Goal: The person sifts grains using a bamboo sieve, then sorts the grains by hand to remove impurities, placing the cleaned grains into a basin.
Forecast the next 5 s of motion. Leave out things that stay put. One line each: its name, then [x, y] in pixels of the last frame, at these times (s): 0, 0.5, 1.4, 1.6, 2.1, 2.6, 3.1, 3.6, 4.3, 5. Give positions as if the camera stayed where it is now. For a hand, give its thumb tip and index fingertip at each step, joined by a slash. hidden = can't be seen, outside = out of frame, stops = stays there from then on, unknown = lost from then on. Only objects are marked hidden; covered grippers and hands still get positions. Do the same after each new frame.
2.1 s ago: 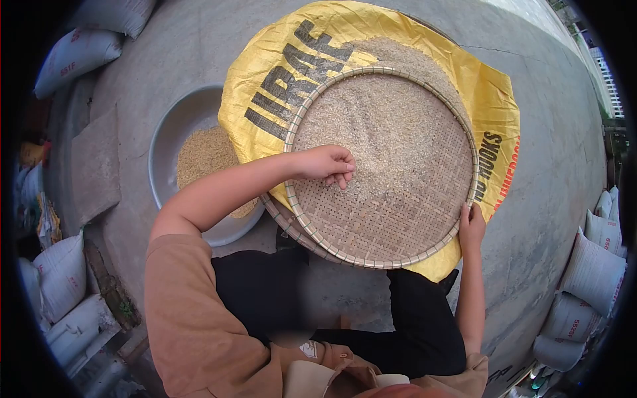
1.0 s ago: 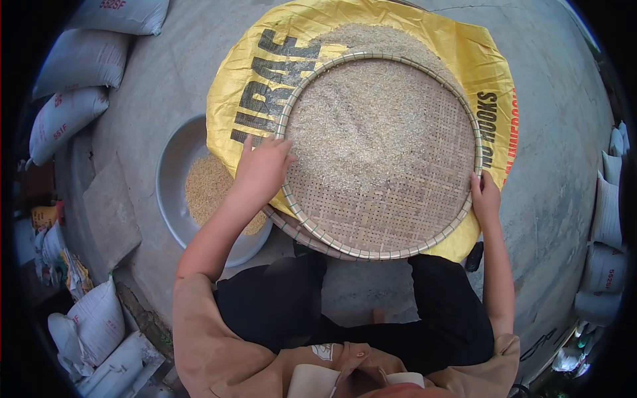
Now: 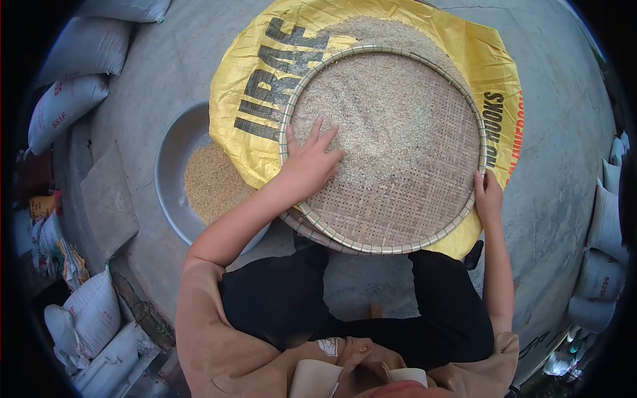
left hand: [334, 171]/[337, 154] [353, 164]/[348, 159] [356, 161]/[352, 158] [340, 161]/[336, 156] [233, 167]/[218, 145] [370, 174]/[374, 163] [374, 171]/[373, 165] [374, 167]/[371, 161] [373, 163]/[373, 156] [373, 161]/[373, 157]

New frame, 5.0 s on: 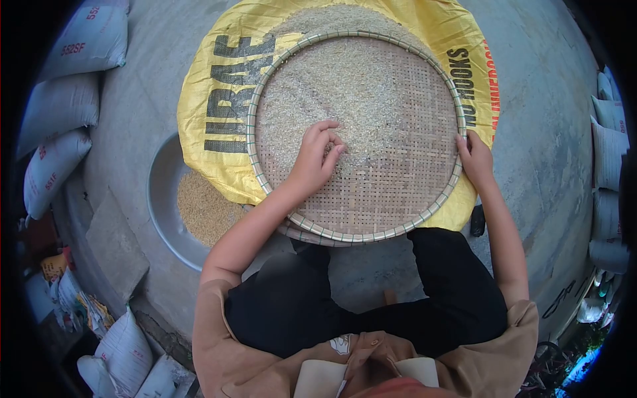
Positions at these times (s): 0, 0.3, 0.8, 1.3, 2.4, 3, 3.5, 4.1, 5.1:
left hand: [341, 150]/[339, 146] [329, 142]/[329, 140] [244, 164]/[244, 159] [242, 155]/[221, 138] [244, 154]/[225, 146] stops
right hand: [457, 137]/[463, 137] [457, 137]/[463, 136] [458, 136]/[463, 136] [457, 135]/[465, 132] [382, 142]/[381, 135] [375, 142]/[375, 138] [374, 142]/[375, 138] [253, 165]/[241, 155] [382, 151]/[383, 148]

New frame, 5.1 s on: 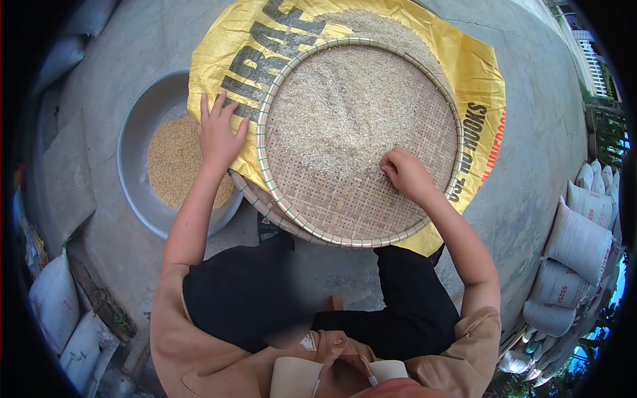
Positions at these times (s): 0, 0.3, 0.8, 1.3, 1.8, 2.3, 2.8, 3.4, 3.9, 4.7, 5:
right hand: [385, 166]/[386, 164] [383, 165]/[384, 162] [378, 160]/[377, 158] [376, 163]/[377, 160] [393, 154]/[395, 153] [396, 142]/[388, 133] [395, 141]/[382, 140] [389, 145]/[385, 147] [399, 136]/[395, 131] [164, 154]/[159, 144] [224, 220]/[207, 188]

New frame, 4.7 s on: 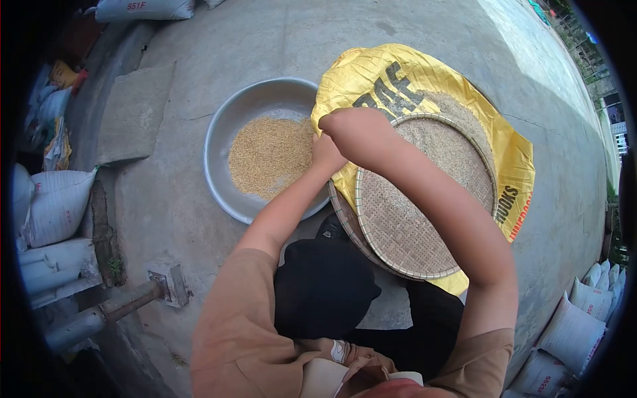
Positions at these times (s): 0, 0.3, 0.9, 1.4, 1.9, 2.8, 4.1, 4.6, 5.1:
left hand: [353, 141]/[349, 131] [351, 147]/[348, 135] [283, 216]/[277, 203] [282, 218]/[277, 203] [368, 156]/[364, 133] [375, 150]/[373, 131] [374, 152]/[370, 135] stops
right hand: [330, 135]/[327, 127] [395, 187]/[393, 166] unknown

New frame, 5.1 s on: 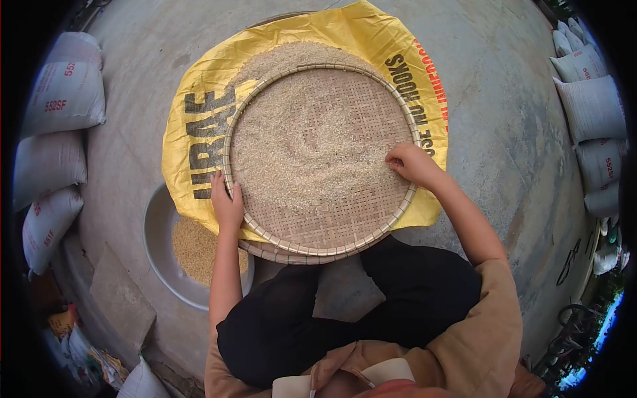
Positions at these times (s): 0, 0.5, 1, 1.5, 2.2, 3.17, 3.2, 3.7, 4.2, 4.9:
right hand: [391, 166]/[389, 161] [390, 165]/[391, 163] [408, 138]/[401, 132] [390, 156]/[396, 161] [393, 173]/[393, 170] [391, 162]/[396, 166] [392, 166]/[397, 167] [394, 171]/[397, 168] [413, 140]/[409, 149] [392, 148]/[387, 152]

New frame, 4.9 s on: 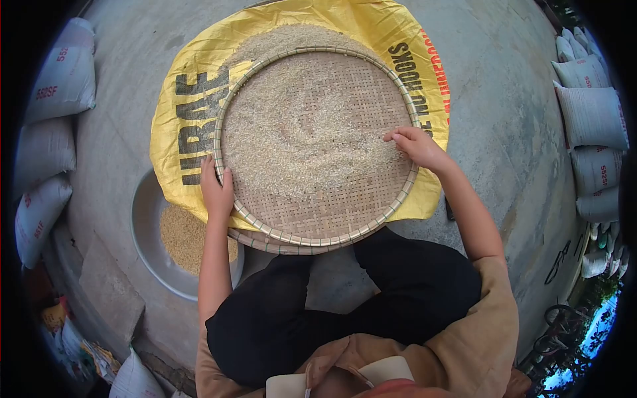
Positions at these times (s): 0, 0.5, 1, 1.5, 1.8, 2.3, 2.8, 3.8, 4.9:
right hand: [392, 137]/[386, 141] [405, 154]/[405, 155] [404, 154]/[405, 153] [400, 153]/[405, 152] [425, 121]/[417, 126] [392, 133]/[398, 138] [391, 134]/[396, 135] [363, 160]/[369, 163] [410, 120]/[409, 127]

